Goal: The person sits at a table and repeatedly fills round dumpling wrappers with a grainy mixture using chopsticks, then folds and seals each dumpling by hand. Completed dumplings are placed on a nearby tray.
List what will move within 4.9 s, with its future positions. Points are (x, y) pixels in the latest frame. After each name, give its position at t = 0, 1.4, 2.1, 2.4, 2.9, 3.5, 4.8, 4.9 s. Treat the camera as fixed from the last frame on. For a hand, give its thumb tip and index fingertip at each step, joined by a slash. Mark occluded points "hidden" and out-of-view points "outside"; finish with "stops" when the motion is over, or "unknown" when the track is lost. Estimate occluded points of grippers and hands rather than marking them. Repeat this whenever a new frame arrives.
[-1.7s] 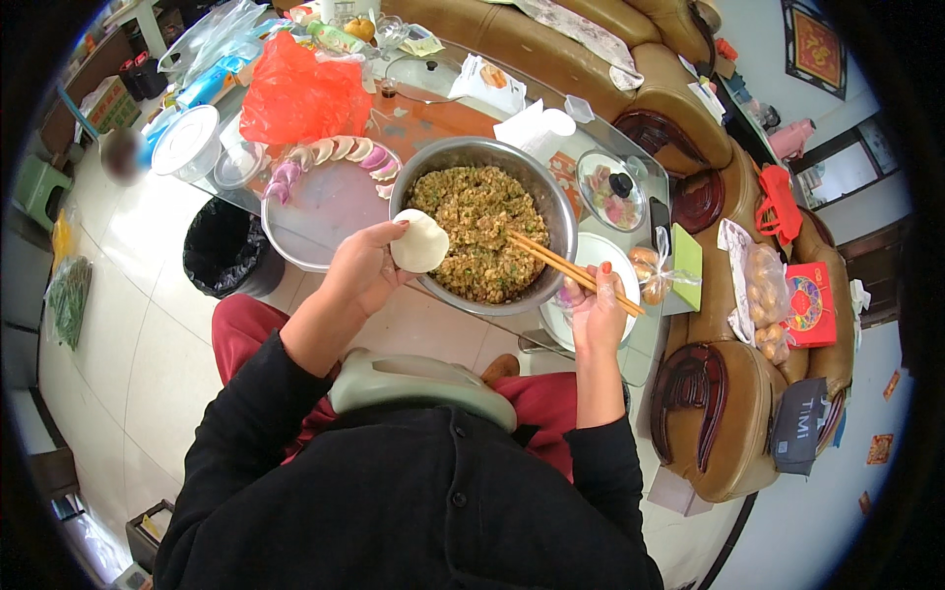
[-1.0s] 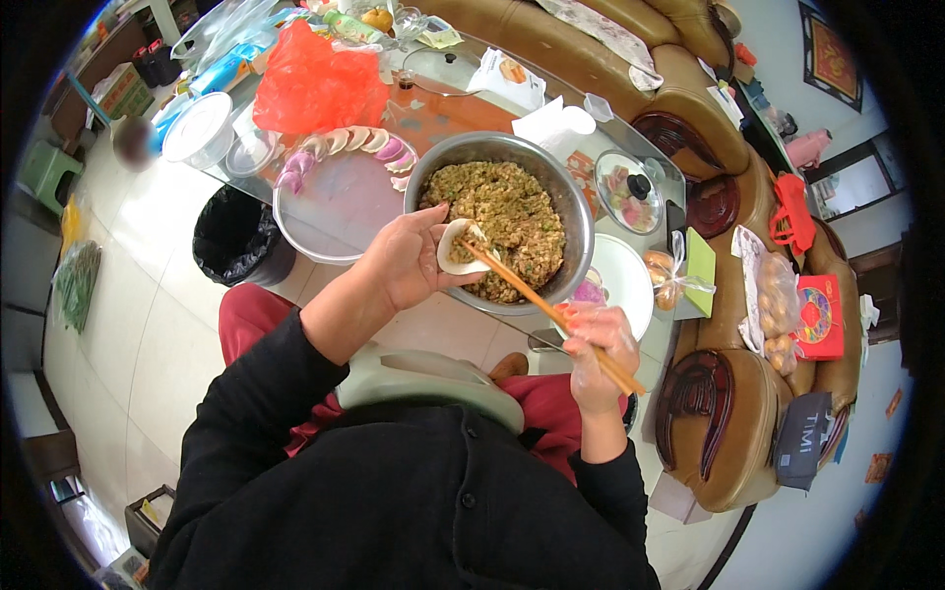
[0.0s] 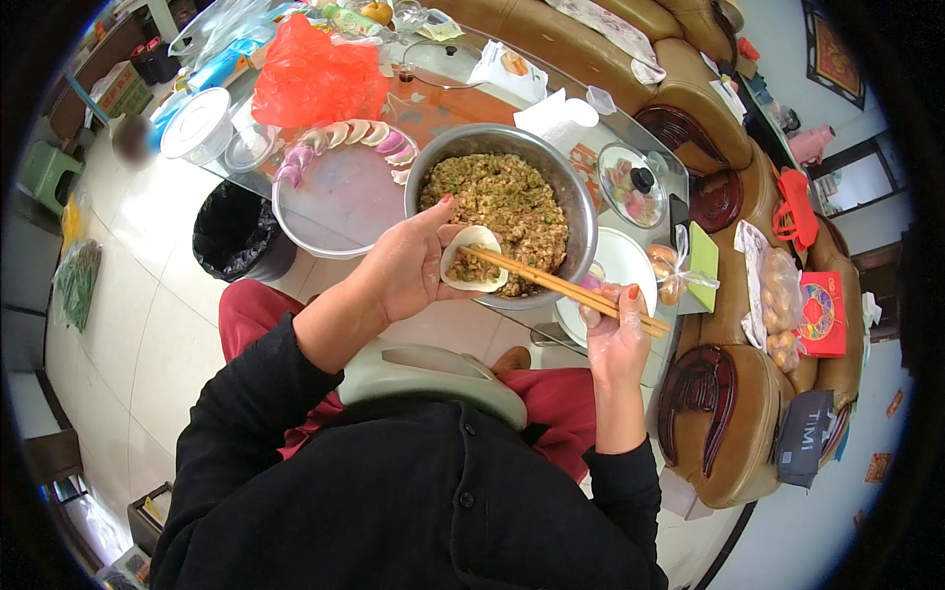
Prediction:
white dumpling wrapper: (474, 260) (453, 252) (465, 252) (472, 253) (472, 259) (472, 266) (485, 313) (493, 309)
pair of wooden chopsticks: (565, 289) (604, 272) (518, 327) stops
left hand: (446, 196)/(489, 234) (441, 234)/(471, 233) (464, 258)/(483, 240) (460, 258)/(475, 231) (473, 258)/(480, 242) (477, 273)/(486, 229) (470, 301)/(474, 293) (476, 301)/(485, 275)
right hand: (639, 289)/(619, 292) (654, 277)/(635, 278) (499, 277)/(495, 259) (504, 274)/(504, 263) (513, 266)/(516, 260) (503, 268)/(506, 254) (498, 307)/(504, 298) (508, 298)/(513, 293)

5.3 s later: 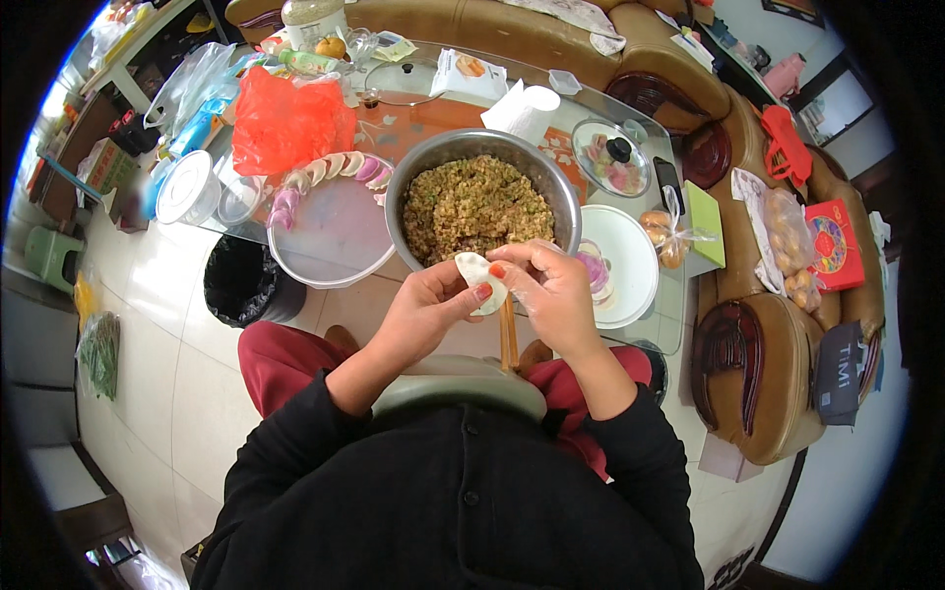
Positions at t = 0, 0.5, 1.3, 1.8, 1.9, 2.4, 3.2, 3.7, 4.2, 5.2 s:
white dumpling wrapper: (481, 282) (479, 292) (477, 287) (465, 266) (464, 266) (455, 258) (444, 266) (426, 276) (423, 272) (277, 252)
left hand: (484, 288)/(493, 276) (487, 295)/(492, 291) (488, 292)/(495, 279) (478, 273)/(479, 252) (478, 271)/(476, 247) (473, 258)/(462, 233) (468, 264)/(467, 237) (473, 275)/(476, 258) (408, 210)/(450, 229) (250, 262)/(267, 246)
right hand: (501, 268)/(501, 263) (487, 263)/(488, 262) (500, 269)/(497, 270) (505, 262)/(508, 260) (507, 265)/(509, 263) (508, 264)/(510, 262) (499, 249)/(497, 246) (479, 259)/(482, 232) (466, 270)/(458, 249) (320, 244)/(313, 233)

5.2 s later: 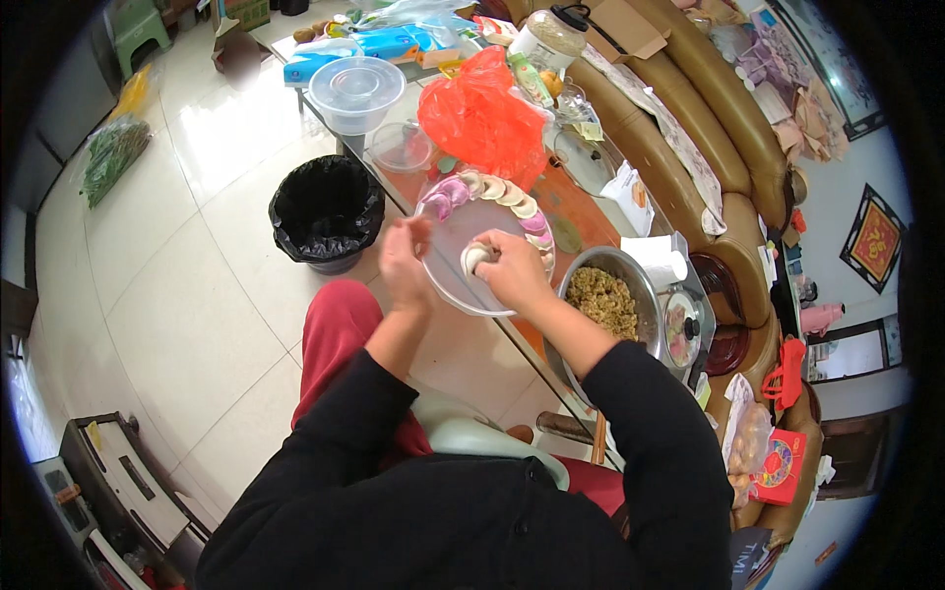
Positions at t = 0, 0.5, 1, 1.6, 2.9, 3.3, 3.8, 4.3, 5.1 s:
white dumpling wrapper: (475, 258) (430, 218) (490, 222) stops
pair of wooden chopsticks: (601, 431) (601, 431) (601, 431) (601, 431) (601, 431) (601, 431) (601, 431) (601, 431) (661, 375)
purple dumpling wrapper: (637, 410) (637, 410) (637, 410) (631, 401) (634, 365) (633, 369) (631, 385) (581, 323) (556, 333)
left hand: (395, 224)/(422, 223) (399, 217)/(416, 212) (388, 207)/(401, 207) (445, 289)/(438, 309) (599, 336)/(601, 333) (615, 344)/(613, 347) (619, 359)/(614, 364) (570, 295)/(576, 301) (549, 318)/(557, 316)
right hand: (480, 264)/(476, 248) (435, 227)/(441, 212) (698, 305)/(696, 299) (620, 404)/(631, 399) (633, 349)/(630, 329) (625, 367)/(626, 347) (636, 365)/(623, 358) (604, 417)/(607, 393) (662, 365)/(653, 364)

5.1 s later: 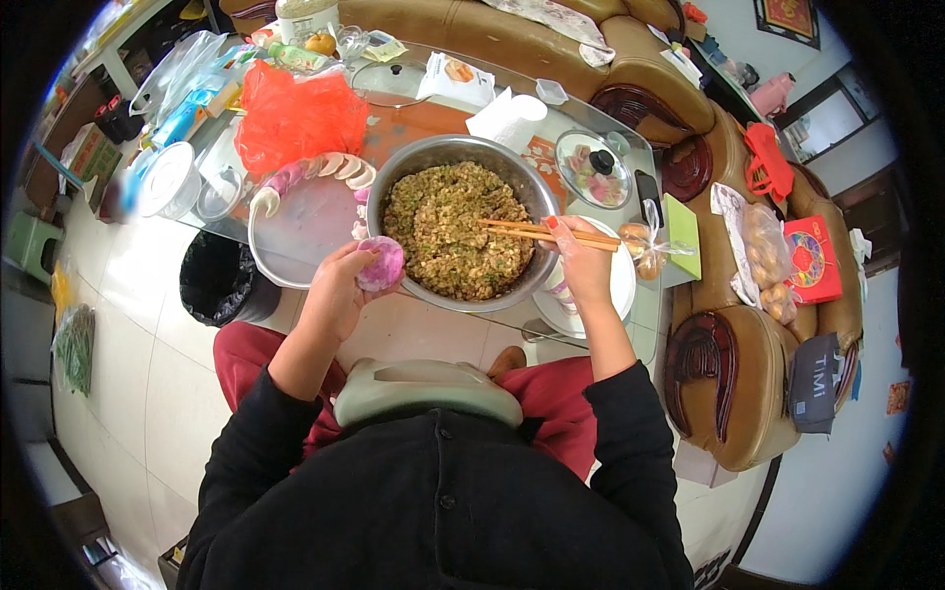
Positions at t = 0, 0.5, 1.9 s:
pair of wooden chopsticks: (551, 233) (547, 241) (572, 230)
purple dumpling wrapper: (378, 263) (383, 249) (407, 232)
left hand: (371, 252)/(387, 242) (372, 239)/(387, 229) (391, 219)/(407, 210)
right hand: (555, 221)/(547, 225) (579, 230)/(568, 230) (611, 229)/(601, 226)

